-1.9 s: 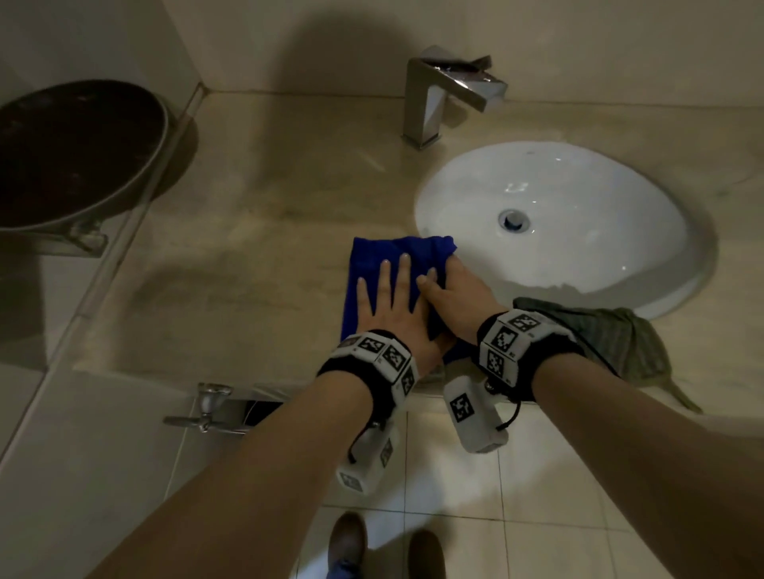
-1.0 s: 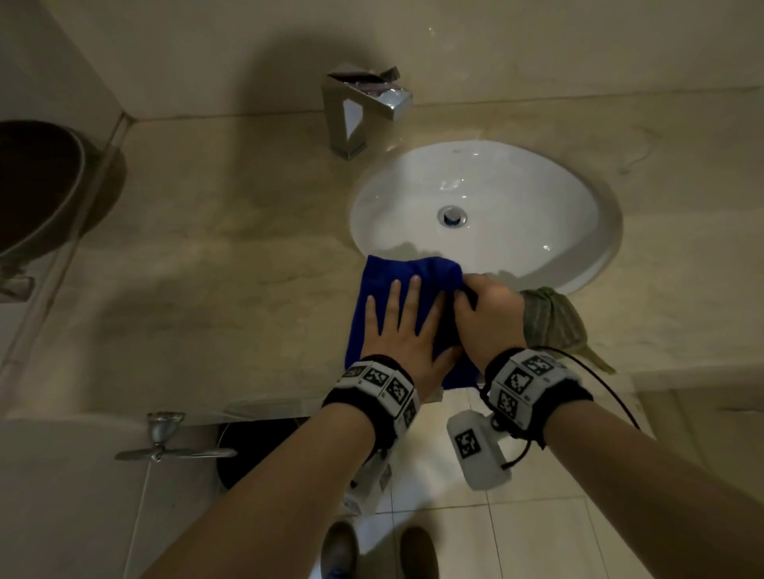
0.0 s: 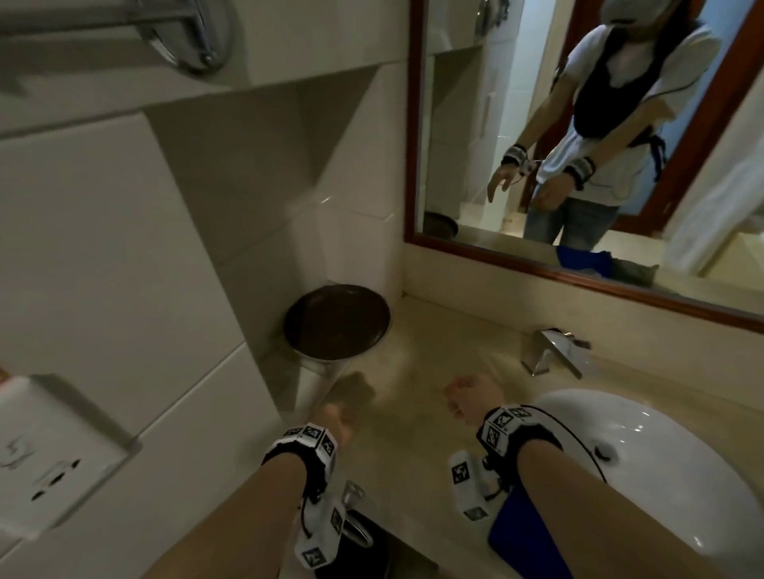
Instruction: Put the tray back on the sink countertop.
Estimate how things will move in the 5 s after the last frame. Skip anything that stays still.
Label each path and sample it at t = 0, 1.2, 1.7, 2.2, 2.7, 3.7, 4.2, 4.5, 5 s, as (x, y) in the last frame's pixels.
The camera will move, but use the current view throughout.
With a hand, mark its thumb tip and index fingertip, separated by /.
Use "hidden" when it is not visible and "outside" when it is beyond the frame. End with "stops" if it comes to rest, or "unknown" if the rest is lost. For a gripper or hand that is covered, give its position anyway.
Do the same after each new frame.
round dark brown tray: (337, 321) (337, 321) (337, 325) (348, 304) (413, 316) outside outside outside outside
left hand: (348, 425)/(344, 421) (303, 354)/(291, 360) (296, 363)/(297, 371) (301, 338)/(291, 346) (352, 331)/(350, 337) outside/(750, 470) outside outside outside
right hand: (448, 389)/(446, 397) (392, 310)/(394, 305) (381, 302)/(383, 309) (397, 291)/(400, 289) (474, 316)/(483, 317) outside outside outside outside

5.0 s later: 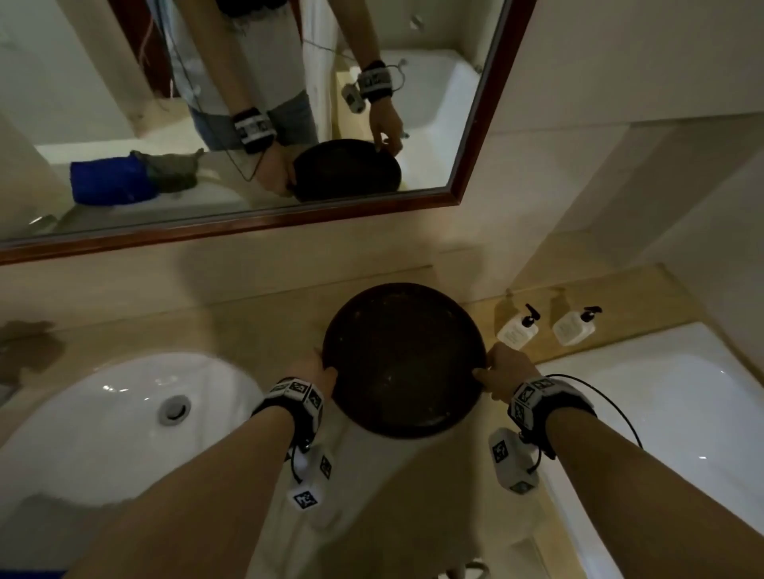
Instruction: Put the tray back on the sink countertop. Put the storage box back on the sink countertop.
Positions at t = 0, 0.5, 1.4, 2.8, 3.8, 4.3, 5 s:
round dark brown tray: (405, 359) (426, 322) (416, 312) (206, 569) hidden hidden hidden
left hand: (331, 368)/(321, 365) (352, 351)/(344, 345) (341, 347)/(324, 338) outside outside outside outside
right hand: (474, 372)/(487, 369) (473, 334)/(483, 331) (458, 317)/(467, 324) outside outside outside outside

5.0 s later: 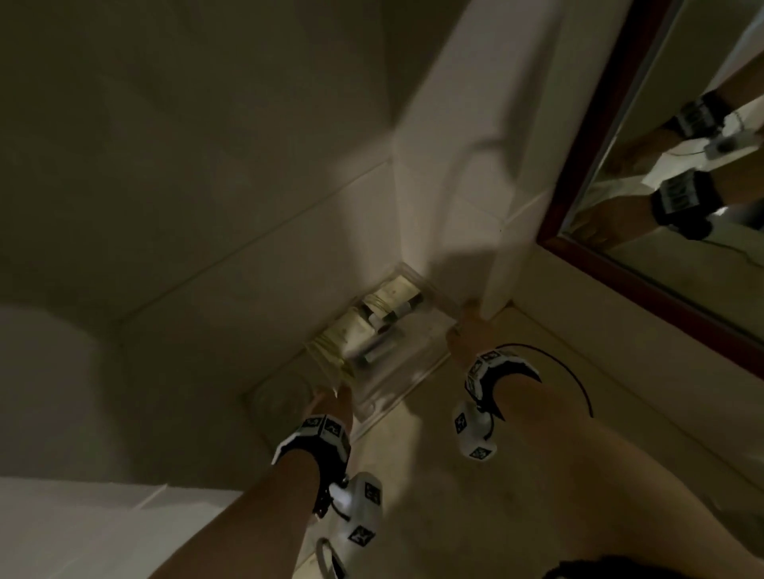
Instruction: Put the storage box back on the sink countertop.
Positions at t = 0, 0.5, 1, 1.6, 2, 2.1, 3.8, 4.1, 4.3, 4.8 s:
clear storage box with toiletries: (382, 340) (381, 337) (385, 350) (380, 345) (378, 337) (378, 336) (570, 406) (574, 402) (573, 400) (564, 411)
left hand: (341, 390)/(330, 397) (361, 389)/(332, 396) (352, 407)/(327, 401) (368, 393)/(352, 378) (356, 383)/(352, 388) (357, 383)/(350, 383) unknown
right hand: (454, 329)/(464, 323) (438, 337)/(462, 313) (447, 361)/(467, 336) (444, 323)/(450, 333) (421, 321)/(444, 308) (420, 318)/(449, 307) (676, 447)/(666, 441) (662, 427)/(658, 446) (655, 422)/(657, 440) (648, 472)/(661, 489)

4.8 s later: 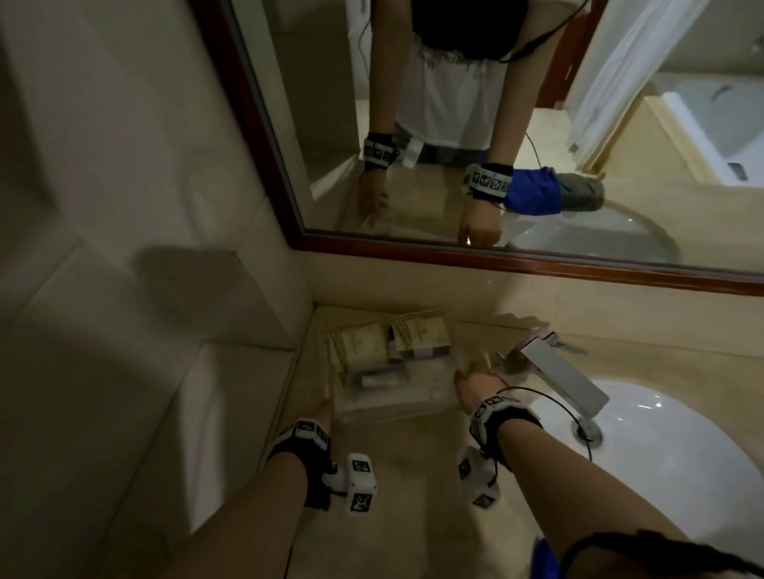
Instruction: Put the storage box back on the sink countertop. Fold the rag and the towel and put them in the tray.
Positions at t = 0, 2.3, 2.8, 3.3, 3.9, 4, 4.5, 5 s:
clear storage box with toiletries: (392, 364) (367, 336) stops
right hand: (459, 367)/(474, 370) (453, 372)/(459, 386) (470, 418)/(468, 428) (609, 514)/(601, 518) outside outside outside outside

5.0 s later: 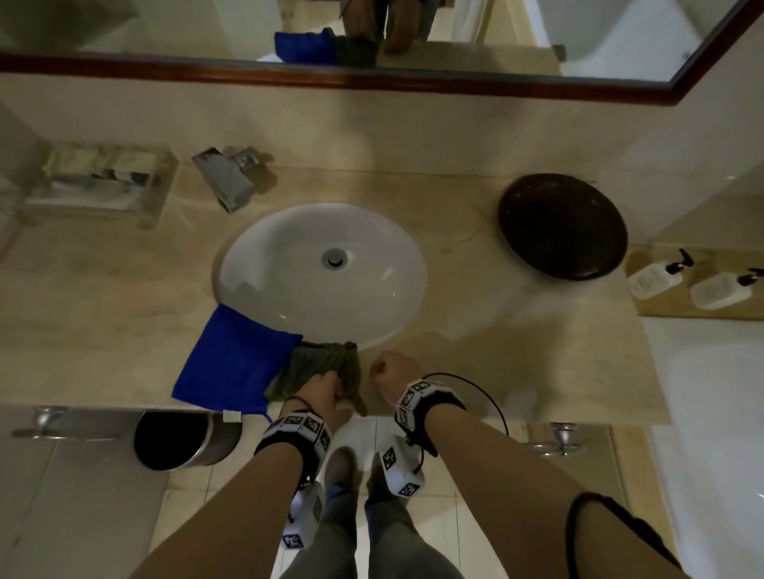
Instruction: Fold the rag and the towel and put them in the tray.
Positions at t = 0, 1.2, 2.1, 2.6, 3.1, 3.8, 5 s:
grey-green striped rag: (318, 369) (318, 358) (349, 303) (422, 287) (574, 262) (624, 297) (541, 369)
left hand: (350, 406)/(341, 390) (303, 302)/(305, 301) (266, 244)/(276, 238) (368, 209)/(371, 209) (505, 166)/(513, 166) (525, 245)/(533, 252) (471, 330)/(468, 331)
right hand: (373, 372)/(375, 377) (327, 324)/(330, 327) (400, 308)/(402, 302) (527, 271)/(522, 276) (717, 234)/(713, 247) (727, 296)/(741, 318) (624, 386)/(629, 391)

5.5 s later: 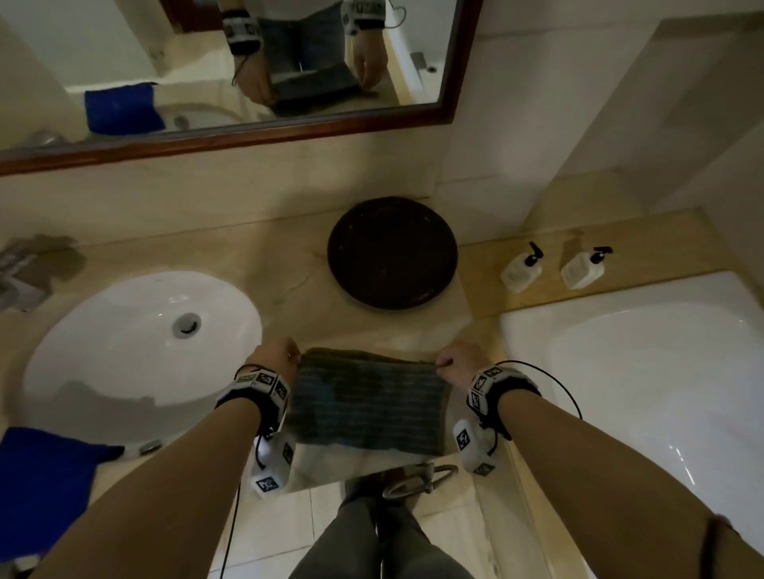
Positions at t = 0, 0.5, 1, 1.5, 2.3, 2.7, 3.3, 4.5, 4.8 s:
grey-green striped rag: (368, 401) (365, 399) (369, 401) (369, 401) (378, 407) (379, 403) (389, 403) (402, 402) (405, 401)
left hand: (291, 354)/(293, 358) (293, 344)/(287, 345) (276, 352)/(270, 355) (291, 427)/(283, 431) (290, 420)/(278, 427) (301, 428)/(290, 441) (313, 427)/(302, 436) (435, 441)/(425, 447) (382, 446)/(380, 450)
right hand: (437, 369)/(436, 371) (434, 359)/(438, 354) (409, 317)/(413, 323) (361, 329)/(367, 334) (307, 356)/(293, 360) (307, 355)/(295, 357) (335, 342)/(336, 348) (444, 362)/(442, 373) (408, 349)/(416, 356)

